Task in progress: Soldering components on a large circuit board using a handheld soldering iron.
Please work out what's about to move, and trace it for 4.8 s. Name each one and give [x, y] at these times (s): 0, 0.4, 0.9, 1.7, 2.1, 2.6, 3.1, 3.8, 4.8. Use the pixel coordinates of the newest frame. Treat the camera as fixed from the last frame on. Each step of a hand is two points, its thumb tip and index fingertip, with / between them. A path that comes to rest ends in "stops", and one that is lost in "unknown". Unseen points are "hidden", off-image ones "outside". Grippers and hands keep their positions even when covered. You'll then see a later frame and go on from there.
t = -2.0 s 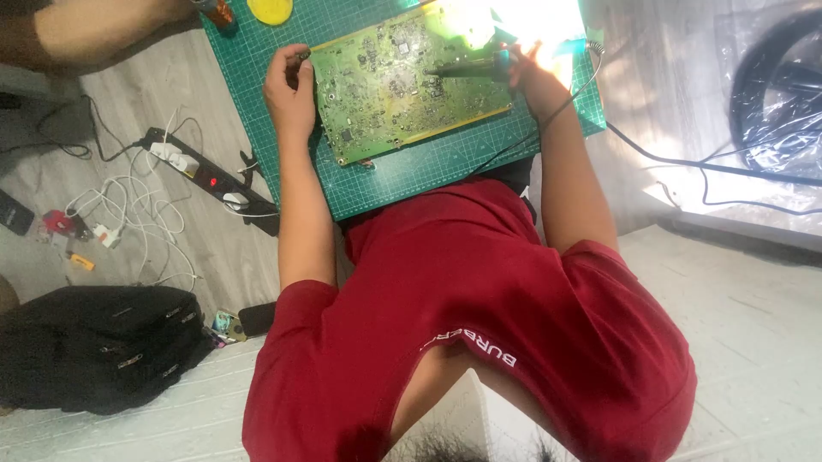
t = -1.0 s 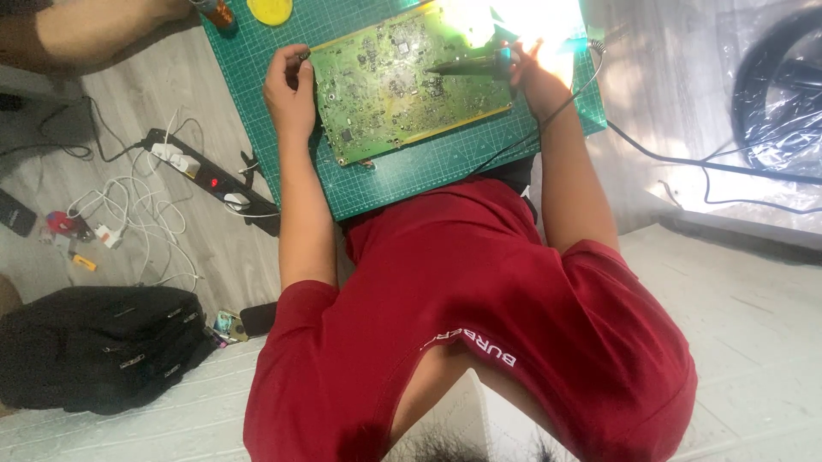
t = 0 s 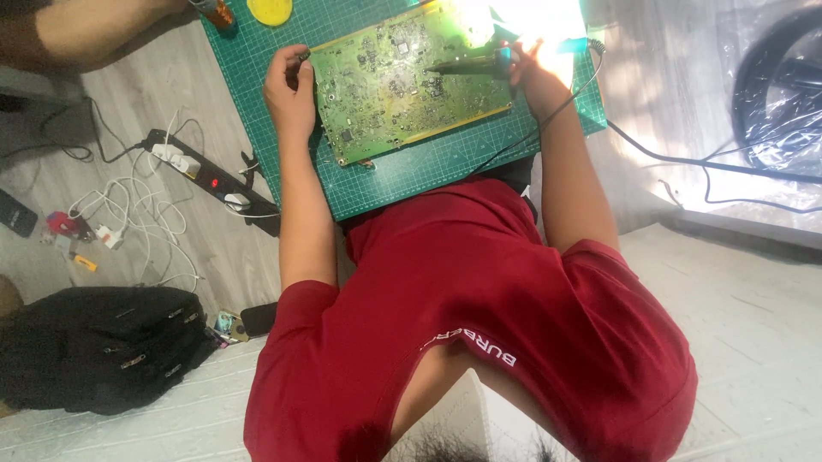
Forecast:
right hand: [523, 55]/[530, 47] [521, 58]/[507, 57] [518, 62]/[507, 66] [521, 63]/[506, 82] [527, 47]/[511, 46] [526, 45]/[509, 45] [519, 46]/[509, 44] [518, 63]/[528, 38] [529, 42]/[513, 43]

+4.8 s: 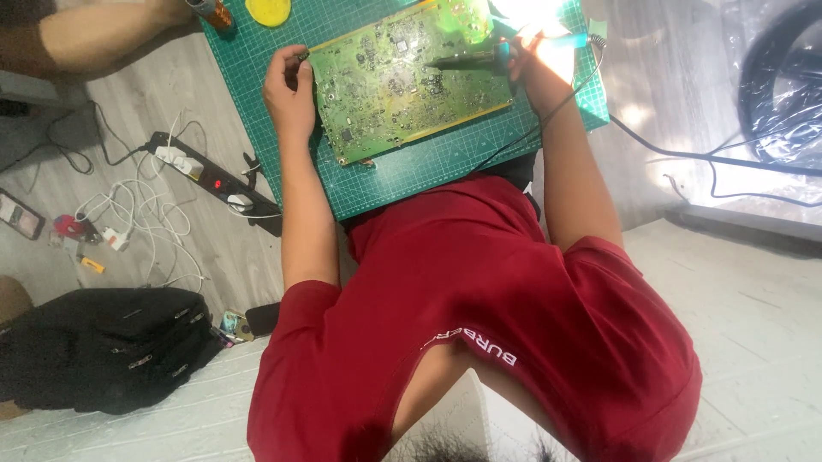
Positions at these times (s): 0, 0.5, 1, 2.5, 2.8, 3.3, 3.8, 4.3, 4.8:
right hand: [531, 37]/[515, 38] [518, 51]/[506, 53] [517, 49]/[510, 47] [521, 55]/[506, 58] [520, 62]/[507, 64] [524, 45]/[508, 53] [521, 46]/[507, 49] [522, 63]/[511, 48] [524, 44]/[503, 53]

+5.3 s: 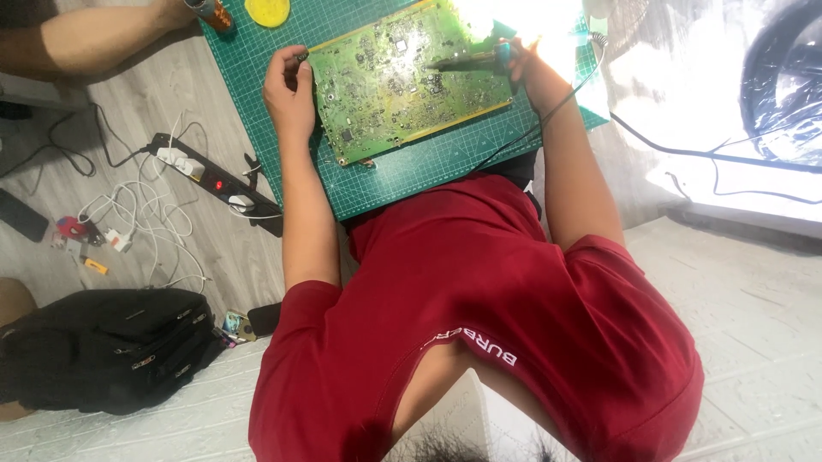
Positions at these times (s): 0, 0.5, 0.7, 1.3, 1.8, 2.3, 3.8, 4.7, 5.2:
right hand: [525, 45]/[518, 39] [523, 42]/[525, 37] [521, 46]/[516, 42] [519, 45]/[521, 36] [522, 50]/[513, 42] [522, 42]/[501, 47] [530, 46]/[510, 56] [526, 60]/[519, 62] [523, 58]/[510, 68]

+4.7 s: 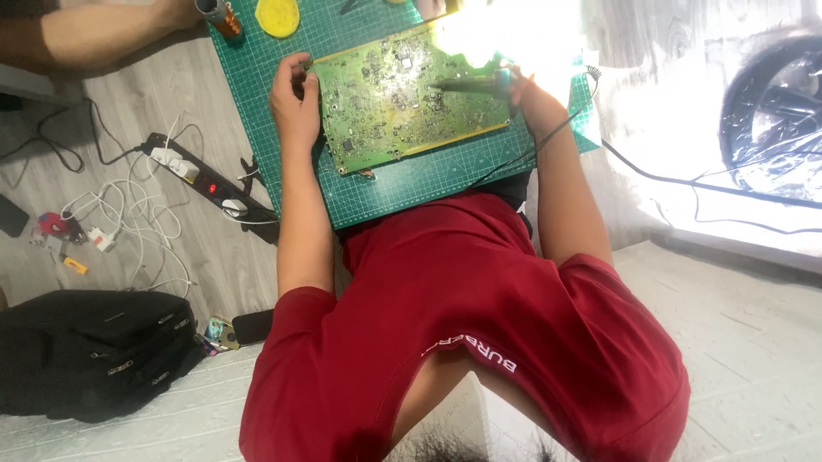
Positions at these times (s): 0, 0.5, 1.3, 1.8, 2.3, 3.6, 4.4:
right hand: [520, 85]/[513, 86] [519, 83]/[506, 91] [518, 86]/[509, 69] [529, 63]/[522, 63] [521, 67]/[512, 67] [521, 65]/[521, 64] [528, 62]/[527, 65]

